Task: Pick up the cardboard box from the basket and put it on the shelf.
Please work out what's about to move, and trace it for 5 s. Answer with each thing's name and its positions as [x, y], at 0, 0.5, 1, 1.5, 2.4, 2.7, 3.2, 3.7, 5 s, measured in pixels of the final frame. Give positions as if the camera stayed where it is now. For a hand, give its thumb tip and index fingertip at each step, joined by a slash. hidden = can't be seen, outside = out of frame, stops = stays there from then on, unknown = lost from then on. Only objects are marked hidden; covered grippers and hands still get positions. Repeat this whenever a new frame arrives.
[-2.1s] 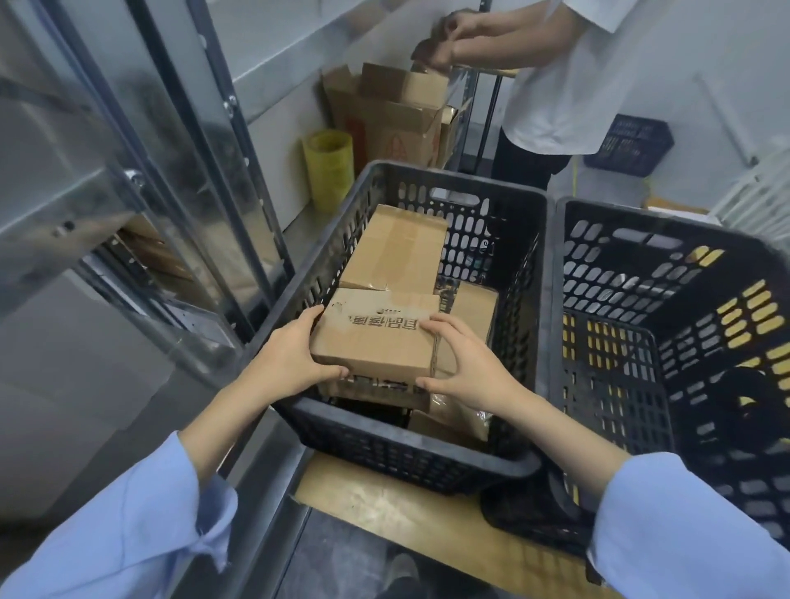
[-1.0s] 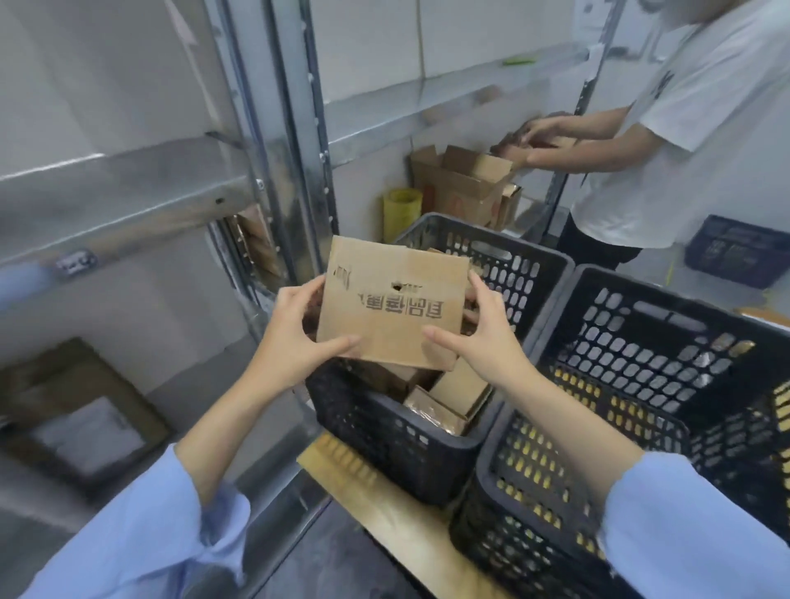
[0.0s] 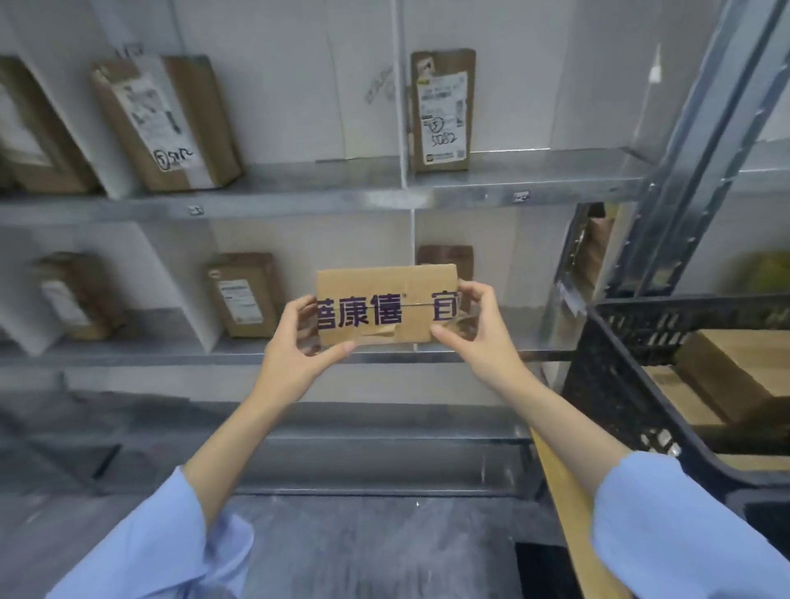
square cardboard box with printed tape, labeled 2-2: [388, 304] [211, 326] [12, 378] outside outside outside outside outside [109, 295]
left hand: [354, 345]/[323, 297] [158, 406]/[118, 343] outside outside outside outside outside outside outside
right hand: [435, 330]/[456, 290] [265, 374]/[275, 306] [79, 425]/[80, 346] outside outside outside outside outside [110, 312]/[138, 280]

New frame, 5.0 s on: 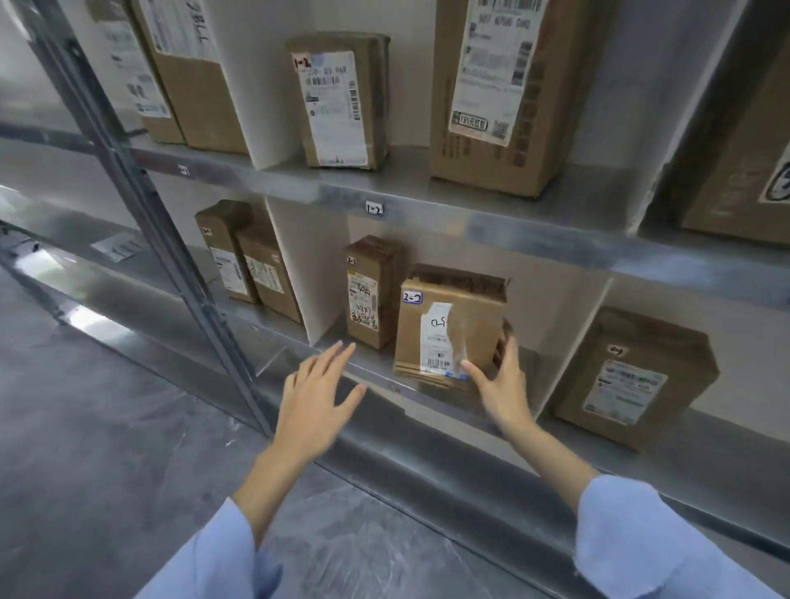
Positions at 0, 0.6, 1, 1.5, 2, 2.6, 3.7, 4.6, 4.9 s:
left hand: [365, 380]/[352, 339] [382, 353]/[380, 322] [382, 360]/[386, 328] [433, 382]/[449, 346] outside unknown
right hand: [462, 362]/[498, 322] [469, 362]/[501, 331] [467, 367]/[512, 343] [490, 410]/[520, 383] outside unknown

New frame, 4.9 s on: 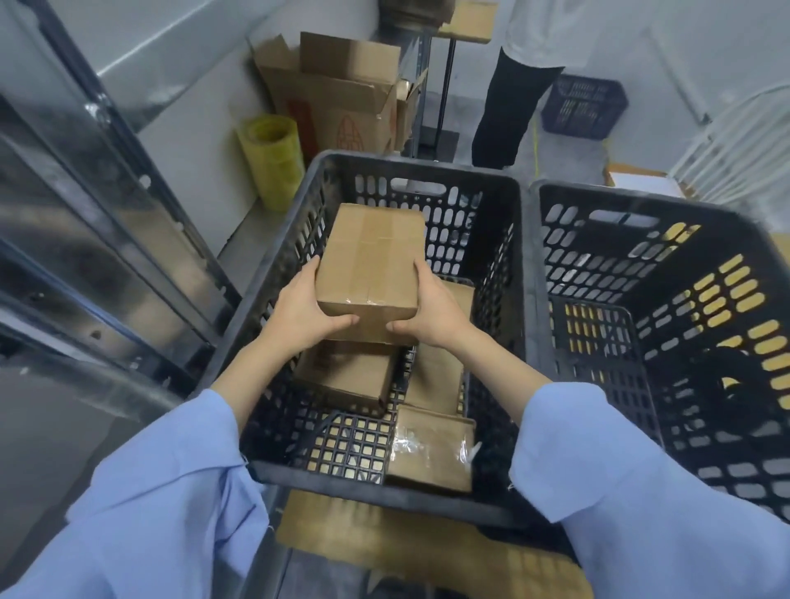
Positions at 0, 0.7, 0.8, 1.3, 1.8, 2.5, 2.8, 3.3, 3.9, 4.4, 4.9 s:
large cardboard box with red sticker, labeled 1-4: [372, 268] [418, 311] [430, 387] hidden hidden hidden hidden hidden hidden hidden hidden
left hand: [362, 317]/[327, 257] [441, 415]/[326, 332] [469, 510]/[299, 441] unknown
right hand: [384, 326]/[419, 253] [479, 402]/[478, 250] [506, 484]/[486, 304] unknown

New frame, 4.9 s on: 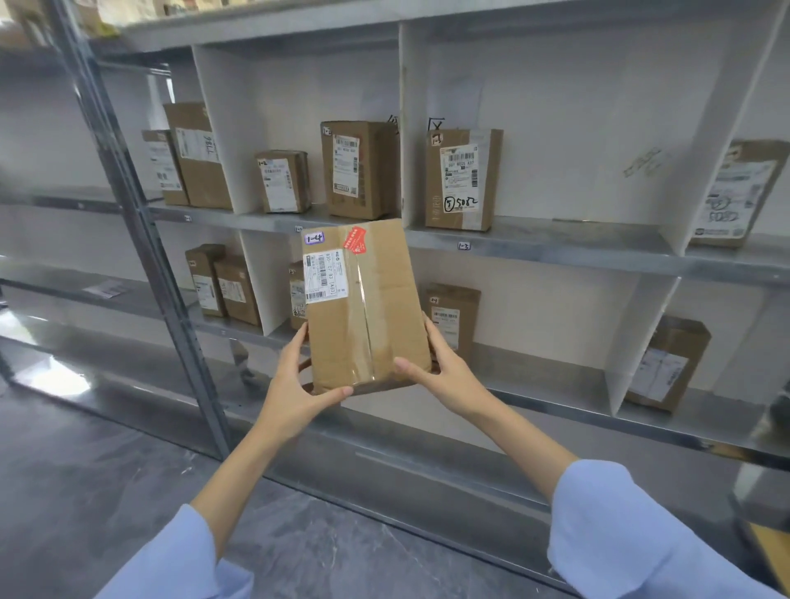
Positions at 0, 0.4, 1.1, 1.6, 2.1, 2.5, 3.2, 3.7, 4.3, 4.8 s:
large cardboard box with red sticker, labeled 1-4: [365, 306] [483, 303] outside outside outside outside stops
left hand: [357, 388]/[310, 319] [460, 378]/[427, 314] outside/[782, 311] outside outside/[774, 234] [771, 263]/[760, 231] outside outside outside outside
right hand: [389, 363]/[415, 309] [505, 371]/[535, 323] outside outside outside outside outside outside outside outside

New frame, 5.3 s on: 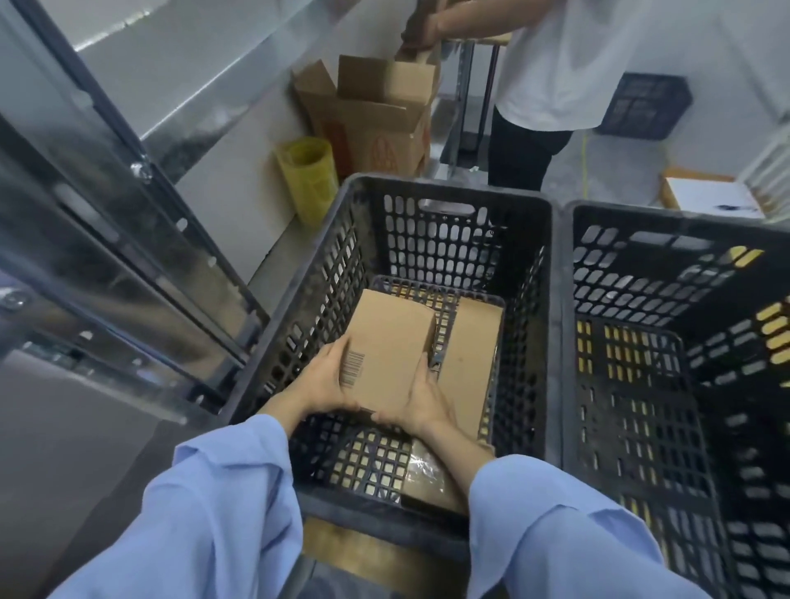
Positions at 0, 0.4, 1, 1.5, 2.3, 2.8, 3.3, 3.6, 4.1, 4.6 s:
cardboard box with printed barcode, labeled 2-4: [385, 352] [388, 340] [390, 298] [422, 342] hidden hidden hidden hidden hidden hidden
left hand: [361, 409]/[342, 331] [364, 396]/[351, 326] [378, 360]/[330, 288] [409, 418]/[313, 339] unknown
right hand: [367, 415]/[427, 350] [382, 406]/[434, 335] [402, 372]/[438, 274] [445, 380]/[477, 270] outside unknown

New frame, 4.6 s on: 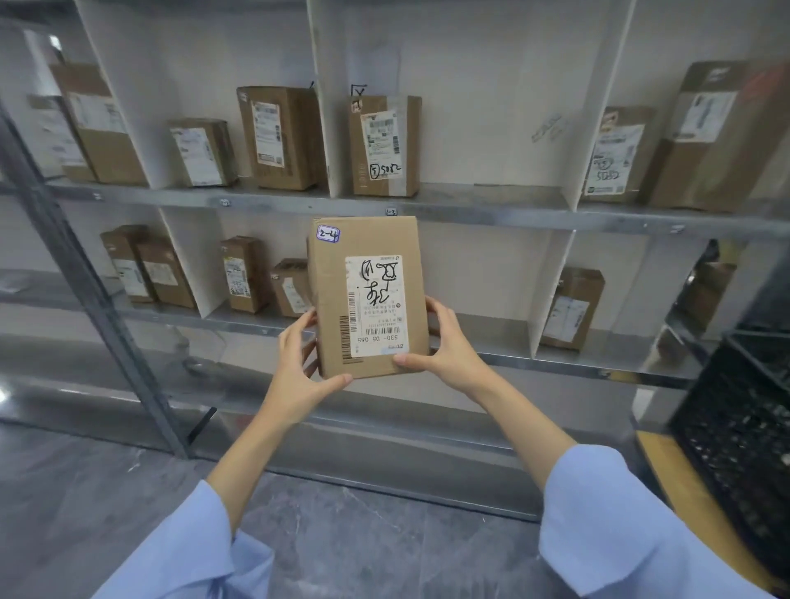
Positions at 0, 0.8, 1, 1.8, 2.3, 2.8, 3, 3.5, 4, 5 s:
cardboard box with printed barcode, labeled 2-4: [369, 296] [602, 303] [638, 306] [653, 303] [645, 305] [643, 304] [647, 299] [647, 299] [647, 299] hidden
left hand: [354, 379]/[318, 310] [561, 357]/[548, 300] [594, 358]/[581, 306] [600, 336]/[599, 314] [588, 345]/[592, 320] [595, 341]/[593, 324] [608, 336]/[606, 319] [705, 332]/[702, 310] outside outside
right hand: [392, 359]/[420, 299] [598, 344]/[627, 314] [634, 347]/[664, 321] [654, 345]/[687, 325] [645, 343]/[675, 320] [645, 344]/[670, 334] [648, 352]/[673, 345] [730, 324]/[760, 304] outside outside

